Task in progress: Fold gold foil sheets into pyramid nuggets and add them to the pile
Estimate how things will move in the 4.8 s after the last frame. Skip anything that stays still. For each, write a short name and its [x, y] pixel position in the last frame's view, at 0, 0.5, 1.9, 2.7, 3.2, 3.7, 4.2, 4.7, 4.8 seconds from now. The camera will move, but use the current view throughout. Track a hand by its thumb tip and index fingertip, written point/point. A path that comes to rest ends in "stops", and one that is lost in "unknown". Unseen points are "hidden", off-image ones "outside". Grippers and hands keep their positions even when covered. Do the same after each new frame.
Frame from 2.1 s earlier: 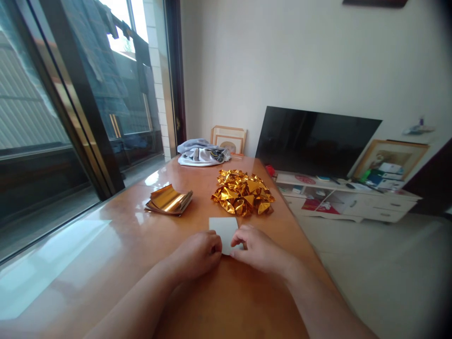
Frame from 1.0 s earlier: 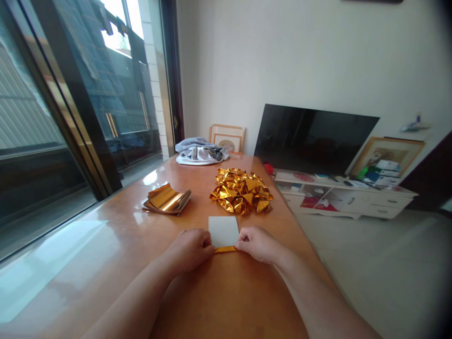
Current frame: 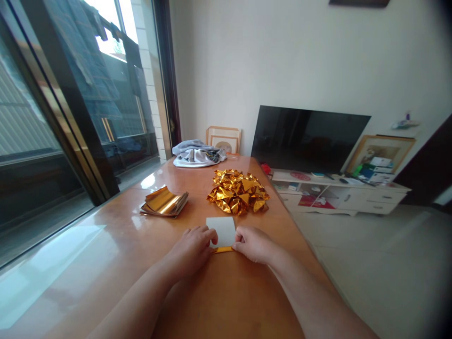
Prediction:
gold foil sheet with white backing: [222, 234] [222, 234] [222, 234] [221, 234] [217, 228] stops
left hand: [208, 249]/[215, 247] [219, 253]/[230, 259] unknown
right hand: [235, 247]/[238, 246] [243, 244]/[243, 243] [244, 261]/[244, 263] [239, 250]/[239, 251] [230, 251]/[223, 238] [228, 234]/[224, 234] [222, 238]/[223, 241] [231, 230]/[231, 228] [224, 237]/[225, 234]

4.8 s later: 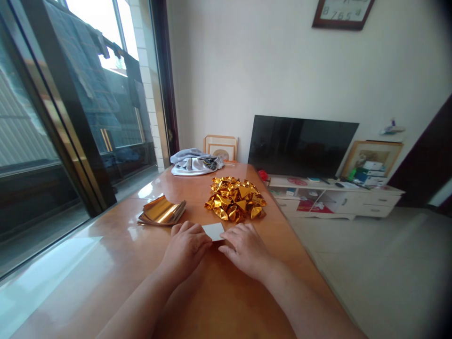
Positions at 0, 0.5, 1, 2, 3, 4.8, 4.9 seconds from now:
left hand: [210, 242]/[211, 247] [196, 230]/[197, 231] [211, 236]/[205, 248] [207, 258]/[213, 258] [201, 256]/[205, 254] [218, 262]/[224, 263] [220, 265]/[225, 264]
right hand: [222, 245]/[223, 241] [229, 239]/[231, 243] [219, 247]/[219, 249] [226, 255]/[224, 258] [229, 253]/[229, 252] [240, 271]/[234, 268] [240, 272]/[235, 270]

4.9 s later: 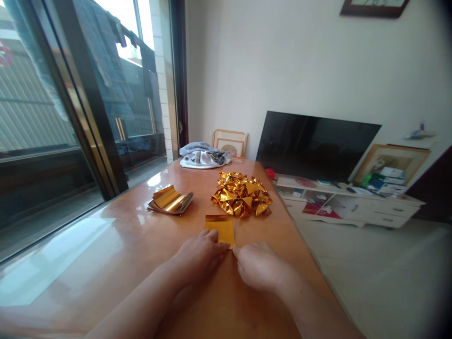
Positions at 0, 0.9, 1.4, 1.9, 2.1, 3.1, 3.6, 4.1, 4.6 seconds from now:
gold foil sheet with white backing: [220, 232] [220, 235] [220, 235] [219, 234] [218, 233] [215, 236] [214, 234] [220, 229] [210, 229]
left hand: [223, 256]/[227, 255] [206, 259]/[205, 260] [205, 253]/[198, 261] [210, 251]/[213, 250] [210, 247]/[212, 250] [217, 247]/[214, 253] [213, 248]/[215, 252] [200, 239]/[202, 241] [208, 236]/[206, 243]
right hand: [241, 265]/[237, 262] [241, 265]/[239, 266] [236, 255]/[233, 254] [236, 248]/[234, 249] [229, 248]/[226, 240] [228, 241]/[228, 246] [222, 243]/[223, 249] [233, 232]/[233, 238] [214, 248]/[214, 248]

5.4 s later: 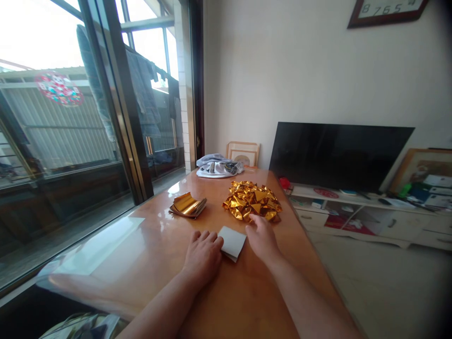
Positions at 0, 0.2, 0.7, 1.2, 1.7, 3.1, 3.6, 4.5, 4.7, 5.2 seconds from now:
left hand: [217, 251]/[220, 252] [220, 251]/[221, 254] [217, 249]/[220, 252] [214, 245]/[215, 245] [214, 246]/[217, 241] [226, 256]/[231, 257] [230, 258]/[234, 255] [212, 255]/[209, 262] [213, 249]/[210, 254] [221, 249]/[223, 251]
right hand: [248, 226]/[248, 216] [232, 250]/[234, 243] [237, 248]/[237, 253] [239, 247]/[239, 246] [239, 247]/[239, 245] [242, 249]/[239, 249] [244, 271]/[237, 253] [245, 262]/[242, 262] [241, 256]/[242, 258] [240, 251]/[239, 250]

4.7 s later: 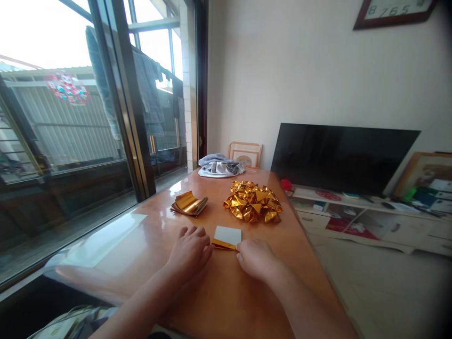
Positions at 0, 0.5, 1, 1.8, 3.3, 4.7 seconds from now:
gold foil sheet with white backing: [227, 238] [229, 238] [230, 236] [228, 236] [228, 246] [224, 258]
left hand: [213, 246]/[210, 251] [221, 246]/[223, 249] [225, 243]/[225, 244] [225, 240]/[224, 246] [225, 235]/[222, 240] [213, 242]/[219, 234]
right hand: [240, 254]/[241, 256] [239, 249]/[239, 249] [237, 242]/[238, 247] [249, 235]/[249, 239] [240, 229]/[238, 222] [233, 249]/[230, 250]

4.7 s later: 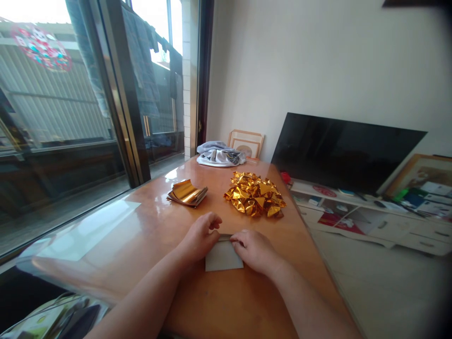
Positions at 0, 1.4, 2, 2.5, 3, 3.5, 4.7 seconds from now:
gold foil sheet with white backing: [224, 253] [226, 241] [223, 239] [224, 240] [223, 240] [224, 239] [219, 241]
left hand: [213, 235]/[220, 227] [226, 242]/[222, 252] [221, 239]/[224, 230] [212, 238]/[219, 233] [210, 241]/[219, 235] [210, 242]/[217, 239] [205, 247]/[211, 238]
right hand: [234, 243]/[230, 245] [236, 244]/[239, 249] [228, 257]/[223, 249] [220, 267]/[225, 249] [221, 264]/[223, 244] [214, 267]/[219, 247] [216, 264]/[220, 245]

